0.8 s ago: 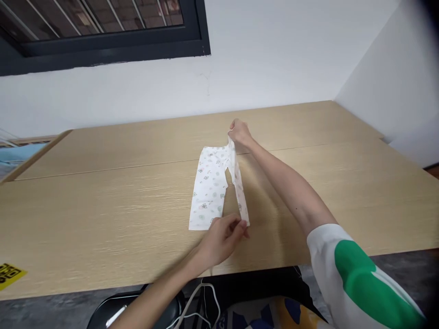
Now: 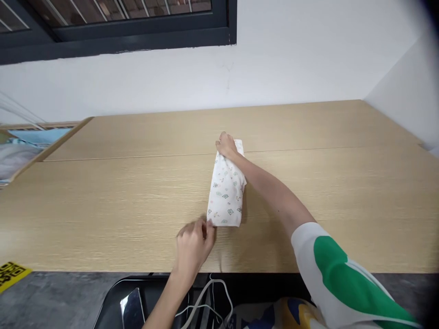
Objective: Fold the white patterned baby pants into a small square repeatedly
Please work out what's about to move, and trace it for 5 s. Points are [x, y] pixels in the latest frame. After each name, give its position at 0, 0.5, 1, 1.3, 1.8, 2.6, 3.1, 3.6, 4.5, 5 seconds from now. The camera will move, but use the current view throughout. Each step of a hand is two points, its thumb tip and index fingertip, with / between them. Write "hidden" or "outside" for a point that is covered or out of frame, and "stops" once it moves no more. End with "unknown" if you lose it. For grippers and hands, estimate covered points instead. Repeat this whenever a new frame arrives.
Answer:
white patterned baby pants: [227, 186] [230, 180] [230, 180] [230, 180] [230, 180] [230, 180] [260, 205] [269, 222] [254, 187] [248, 163]
left hand: [209, 223]/[206, 234] [228, 240]/[230, 227] [227, 242]/[229, 225] [226, 243]/[230, 222] [226, 243]/[230, 222] [228, 242]/[233, 224] [262, 278]/[267, 252] [260, 279]/[276, 272] [250, 180]/[246, 174] [260, 196]/[252, 187]
right hand: [218, 141]/[217, 137] [202, 226]/[186, 210] [213, 222]/[200, 207] [215, 196]/[204, 183] [218, 165]/[212, 153] [219, 159]/[215, 147] [236, 174]/[227, 161] [285, 281]/[276, 274] [247, 160]/[243, 162] [236, 174]/[226, 165]

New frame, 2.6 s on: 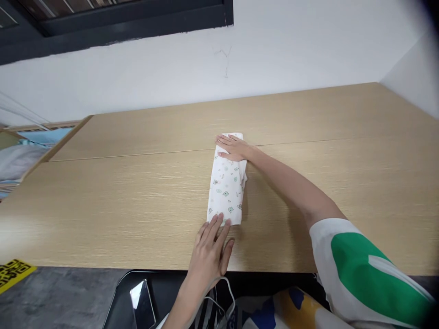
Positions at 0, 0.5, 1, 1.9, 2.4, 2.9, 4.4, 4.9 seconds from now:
white patterned baby pants: [228, 181] [259, 205] [268, 224] [255, 184] [248, 158] [248, 158] [256, 178] [251, 174]
left hand: [228, 241]/[233, 222] [263, 278]/[268, 252] [260, 280]/[277, 273] [250, 177]/[247, 170] [262, 193]/[253, 183] [261, 195]/[252, 184] [246, 194]/[242, 192] [239, 174]/[232, 180]
right hand: [218, 155]/[215, 142] [236, 171]/[227, 157] [286, 282]/[278, 274] [248, 156]/[243, 158] [236, 171]/[225, 162] [239, 176]/[229, 168] [271, 187]/[262, 183] [263, 164]/[265, 164]

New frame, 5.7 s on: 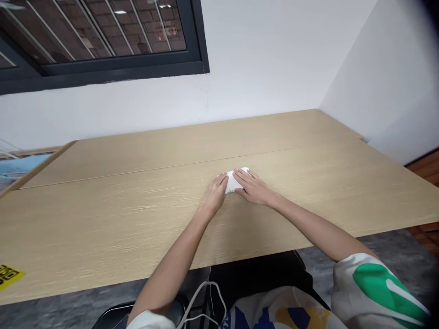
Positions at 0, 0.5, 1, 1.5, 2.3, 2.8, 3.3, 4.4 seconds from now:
white patterned baby pants: [233, 181] [235, 181] [237, 175] [221, 167] [214, 165] [214, 168] [241, 178] [438, 305]
left hand: [221, 187]/[230, 178] [237, 192]/[229, 175] [225, 182]/[228, 177] [219, 179]/[215, 170] [223, 184]/[219, 177] [219, 181]/[214, 173] [237, 187]/[237, 181] outside/[438, 292]
right hand: [236, 190]/[231, 174] [246, 189]/[235, 172] [244, 176]/[241, 167] [220, 158]/[225, 150] [209, 175]/[203, 172] [217, 159]/[215, 153] [245, 170]/[245, 170] [438, 271]/[413, 239]

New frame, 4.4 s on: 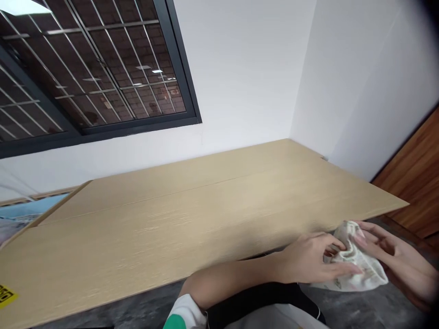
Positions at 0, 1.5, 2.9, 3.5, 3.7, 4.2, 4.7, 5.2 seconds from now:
white patterned baby pants: [353, 260] [241, 233] [224, 192] [224, 195] [225, 195] [214, 204] [211, 210] [208, 205]
left hand: [361, 278]/[354, 253] [190, 213]/[199, 213] [213, 188]/[211, 185] [262, 219]/[257, 225] [258, 218]/[254, 225] [237, 220]/[238, 234] [200, 240]/[201, 250] [216, 247]/[214, 232]
right hand: [351, 238]/[345, 223] [287, 197]/[266, 199] [231, 174]/[228, 173] [230, 173]/[230, 174] [230, 172]/[229, 172] [218, 167]/[217, 163] [201, 179]/[199, 175] [183, 209]/[180, 208]

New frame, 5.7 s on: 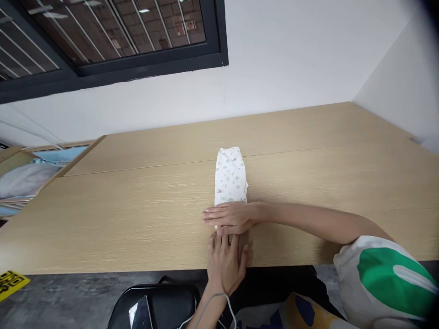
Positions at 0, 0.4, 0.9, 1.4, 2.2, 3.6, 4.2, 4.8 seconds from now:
white patterned baby pants: [230, 185] [230, 185] [230, 185] [230, 185] [256, 225] [244, 186] stops
left hand: [242, 245]/[237, 231] [242, 246]/[238, 223] [242, 246]/[238, 223] [242, 245]/[238, 224] [253, 280]/[265, 277] [251, 222]/[241, 203] [253, 224]/[241, 210] [245, 220]/[239, 204]
right hand: [219, 234]/[203, 225] [219, 197]/[207, 189] [218, 166]/[212, 159] [224, 186]/[216, 179] [276, 275]/[276, 278] [230, 173]/[225, 167] [227, 210]/[216, 202] [231, 180]/[223, 170]

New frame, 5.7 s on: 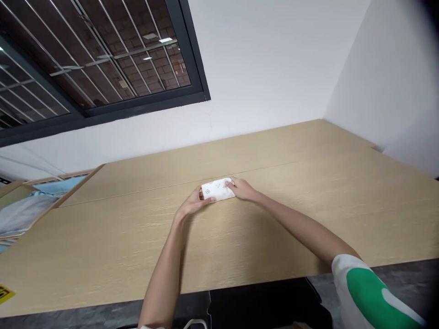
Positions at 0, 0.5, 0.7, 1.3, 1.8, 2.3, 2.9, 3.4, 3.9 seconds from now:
white patterned baby pants: [218, 189] [220, 188] [219, 189] [219, 191] [222, 186] [227, 194] stops
left hand: [216, 195]/[211, 187] [213, 195]/[210, 186] [217, 195]/[219, 183] [223, 201]/[213, 187] [212, 194]/[213, 187] [222, 203]/[218, 195] [237, 216]/[235, 210] [237, 213]/[240, 204] [223, 200]/[219, 203]
right hand: [226, 182]/[227, 185] [228, 180]/[231, 174] [221, 187]/[218, 178] [224, 200]/[221, 182] [230, 187]/[224, 176] [225, 182]/[230, 172] [218, 205]/[211, 201] [225, 193]/[217, 185] [228, 187]/[228, 180]

